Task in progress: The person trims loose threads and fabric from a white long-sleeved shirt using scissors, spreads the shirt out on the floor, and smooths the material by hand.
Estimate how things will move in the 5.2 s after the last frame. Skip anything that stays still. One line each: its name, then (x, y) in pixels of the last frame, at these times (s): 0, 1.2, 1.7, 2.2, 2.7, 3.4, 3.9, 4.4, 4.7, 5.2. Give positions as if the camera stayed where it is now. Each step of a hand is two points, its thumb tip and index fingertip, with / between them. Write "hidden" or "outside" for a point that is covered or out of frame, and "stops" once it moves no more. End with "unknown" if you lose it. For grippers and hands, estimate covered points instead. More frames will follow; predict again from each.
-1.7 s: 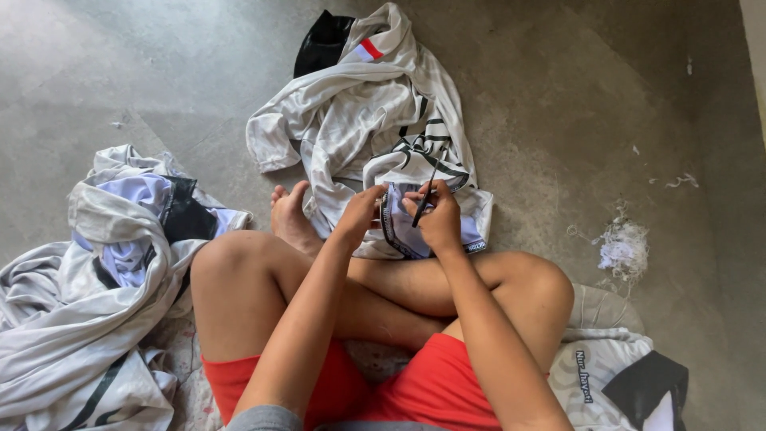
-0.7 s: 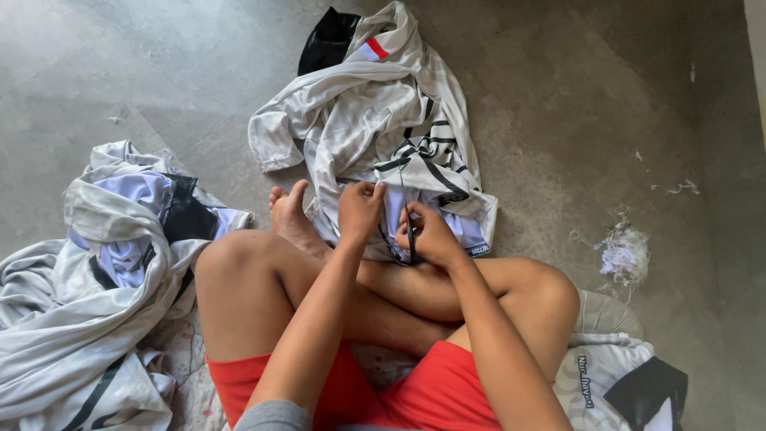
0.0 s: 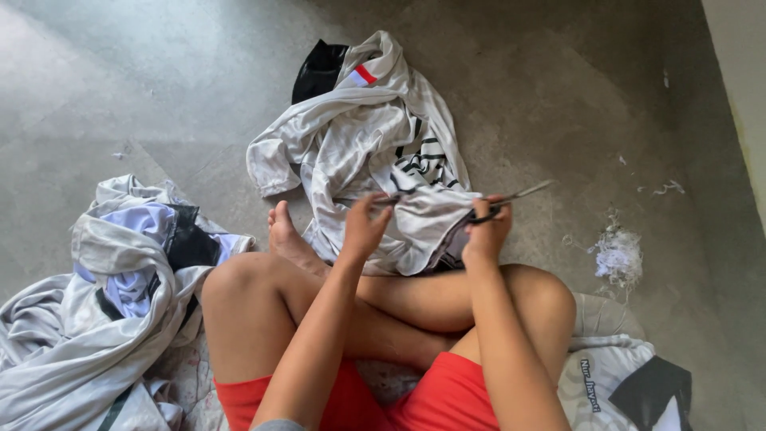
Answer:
white long-sleeved shirt with black collar: (371, 156) (394, 181) (394, 186) (387, 185) (390, 190) (396, 192) (395, 194) (435, 197) (441, 195) (439, 191)
black-handled scissors: (503, 201) (434, 208) (476, 178) (461, 191) (456, 191) (405, 232) (462, 204) (435, 209) (427, 216) (433, 212)
left hand: (393, 208)/(387, 193) (386, 253)/(362, 243) (367, 214)/(360, 202) (337, 179)/(334, 177) (327, 194)/(304, 173) (317, 157)/(297, 155) (301, 172)/(303, 171) (402, 250)/(402, 239) (429, 258)/(413, 235) (401, 213)/(393, 234)
right hand: (477, 199)/(489, 199) (427, 220)/(430, 203) (481, 201)/(478, 178) (461, 211)/(458, 192) (443, 207)/(459, 187) (391, 247)/(400, 229) (450, 211)/(460, 203) (415, 215)/(429, 202) (412, 217)/(424, 205) (406, 215)/(425, 206)

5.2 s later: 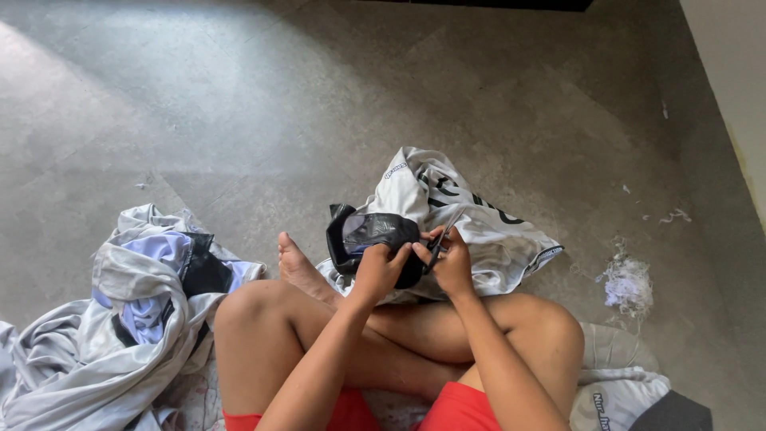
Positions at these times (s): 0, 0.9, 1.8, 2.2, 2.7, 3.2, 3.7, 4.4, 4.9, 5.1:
white long-sleeved shirt with black collar: (445, 221) (446, 224) (440, 230) (436, 238) (443, 226) (443, 227) (440, 229) (434, 233) (435, 227) (434, 226)
black-handled scissors: (439, 242) (474, 233) (464, 225) (478, 238) (434, 255) (444, 249) (458, 246) (457, 243) (425, 256) (459, 238)
left hand: (408, 243)/(400, 263) (410, 266)/(409, 242) (375, 265)/(378, 251) (386, 214)/(385, 215) (407, 231)/(410, 231) (405, 255)/(398, 235) (387, 227)/(390, 216) (387, 217)/(382, 220) (389, 234)/(388, 235) (389, 246)/(389, 246)
right hand: (413, 245)/(432, 236) (445, 231)/(455, 234) (434, 233)/(449, 229) (445, 230)/(465, 233) (402, 256)/(426, 251) (421, 247)/(439, 242) (433, 238)/(452, 240) (429, 239)/(449, 234) (404, 251)/(420, 246) (437, 233)/(454, 234)

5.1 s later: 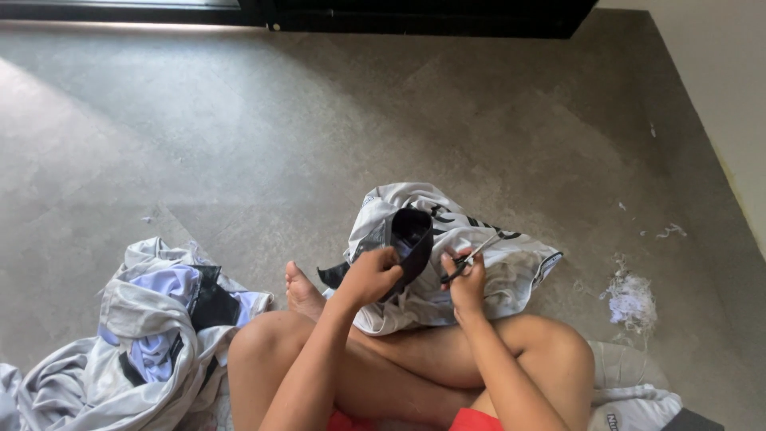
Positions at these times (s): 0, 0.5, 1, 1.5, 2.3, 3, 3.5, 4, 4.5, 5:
black-handled scissors: (467, 259) (425, 286) (440, 274) (445, 267) (445, 269) (456, 260) (458, 258) (436, 275) (430, 283) (455, 264)
left hand: (401, 270)/(400, 271) (405, 245)/(400, 257) (402, 258)/(398, 260) (411, 258)/(404, 260) (401, 251)/(398, 255) (390, 246)/(393, 249) (388, 247)/(393, 249) (380, 239)/(368, 255) (363, 245)/(362, 259) (359, 250)/(370, 227)
right hand: (445, 255)/(462, 255) (406, 281)/(420, 274) (416, 271)/(433, 269) (415, 269)/(433, 265) (412, 271)/(429, 267) (421, 267)/(442, 260) (427, 263)/(446, 256) (413, 281)/(429, 268) (412, 283)/(426, 274) (429, 267)/(443, 259)

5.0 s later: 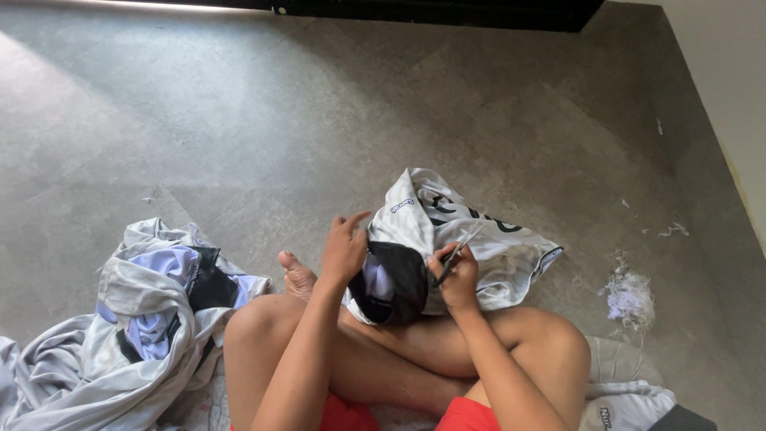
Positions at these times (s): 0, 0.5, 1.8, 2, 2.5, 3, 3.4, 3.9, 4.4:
white long-sleeved shirt with black collar: (450, 237) (450, 237) (406, 242) (408, 242) (418, 240) (418, 240) (418, 240) (424, 253) (428, 194)
black-handled scissors: (455, 255) (475, 248) (433, 251) (432, 251) (466, 232) (532, 210) (580, 233) (583, 241) (583, 241)
left hand: (359, 238)/(371, 215) (379, 243)/(377, 234) (291, 204)/(262, 194) (336, 218)/(307, 199) (442, 239)/(436, 229) (534, 211)/(533, 207) (459, 174)/(466, 168) (368, 199)/(362, 195) (337, 174)/(317, 158)
right hand: (428, 258)/(443, 251) (450, 247)/(465, 245) (417, 265)/(433, 249) (418, 261)/(432, 249) (452, 247)/(461, 218) (550, 232)/(541, 210) (595, 243)/(596, 247) (507, 242)/(500, 234) (492, 223)/(501, 196)

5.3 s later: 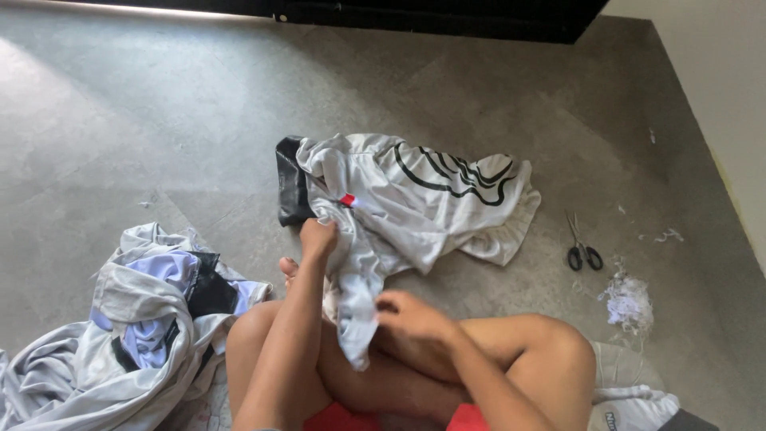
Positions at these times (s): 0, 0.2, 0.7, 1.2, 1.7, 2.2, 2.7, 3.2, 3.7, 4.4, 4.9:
white long-sleeved shirt with black collar: (401, 206) (397, 208) (401, 203) (384, 192) (369, 170) (365, 183) (364, 178) (385, 197) (376, 193) (376, 187) (384, 194)
left hand: (334, 223)/(325, 225) (310, 229)/(303, 232) (351, 239)/(333, 229) (346, 207)/(334, 188) (345, 189)/(325, 178) (316, 196)/(291, 176) (332, 196)/(309, 178) (333, 208)/(323, 183) (412, 259)/(404, 245) (414, 264)/(402, 251) (414, 264)/(402, 252)
right hand: (372, 316)/(368, 305) (418, 262)/(425, 242) (412, 248)/(411, 244) (377, 208)/(389, 169) (377, 62)/(390, 32) (400, 163)/(413, 137) (439, 99)/(466, 60) (512, 227)/(524, 209) (504, 195)/(511, 201) (467, 217)/(468, 216) (469, 199)/(480, 182)

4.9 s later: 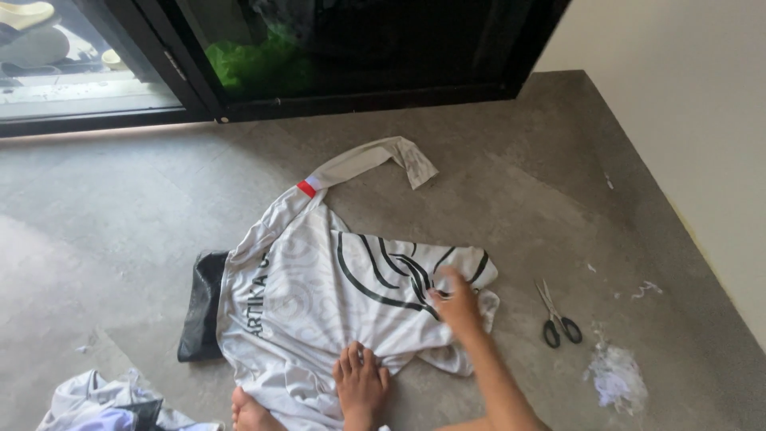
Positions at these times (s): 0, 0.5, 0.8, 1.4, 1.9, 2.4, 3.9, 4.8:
white long-sleeved shirt with black collar: (341, 299) (347, 303) (348, 307) (345, 303) (345, 303) (346, 304) (366, 342) (382, 327)
left hand: (383, 370)/(369, 357) (291, 358)/(283, 351) (292, 361)/(285, 357) (286, 350)/(272, 341) (301, 362)/(284, 351) (376, 402)/(367, 375) (304, 350)/(298, 339) (361, 280)/(363, 261)
right hand: (431, 292)/(440, 272) (409, 381)/(400, 352) (400, 384)/(400, 360) (420, 362)/(423, 368) (418, 369)/(418, 369) (471, 367)/(479, 364) (419, 370)/(420, 363) (493, 284)/(505, 282)

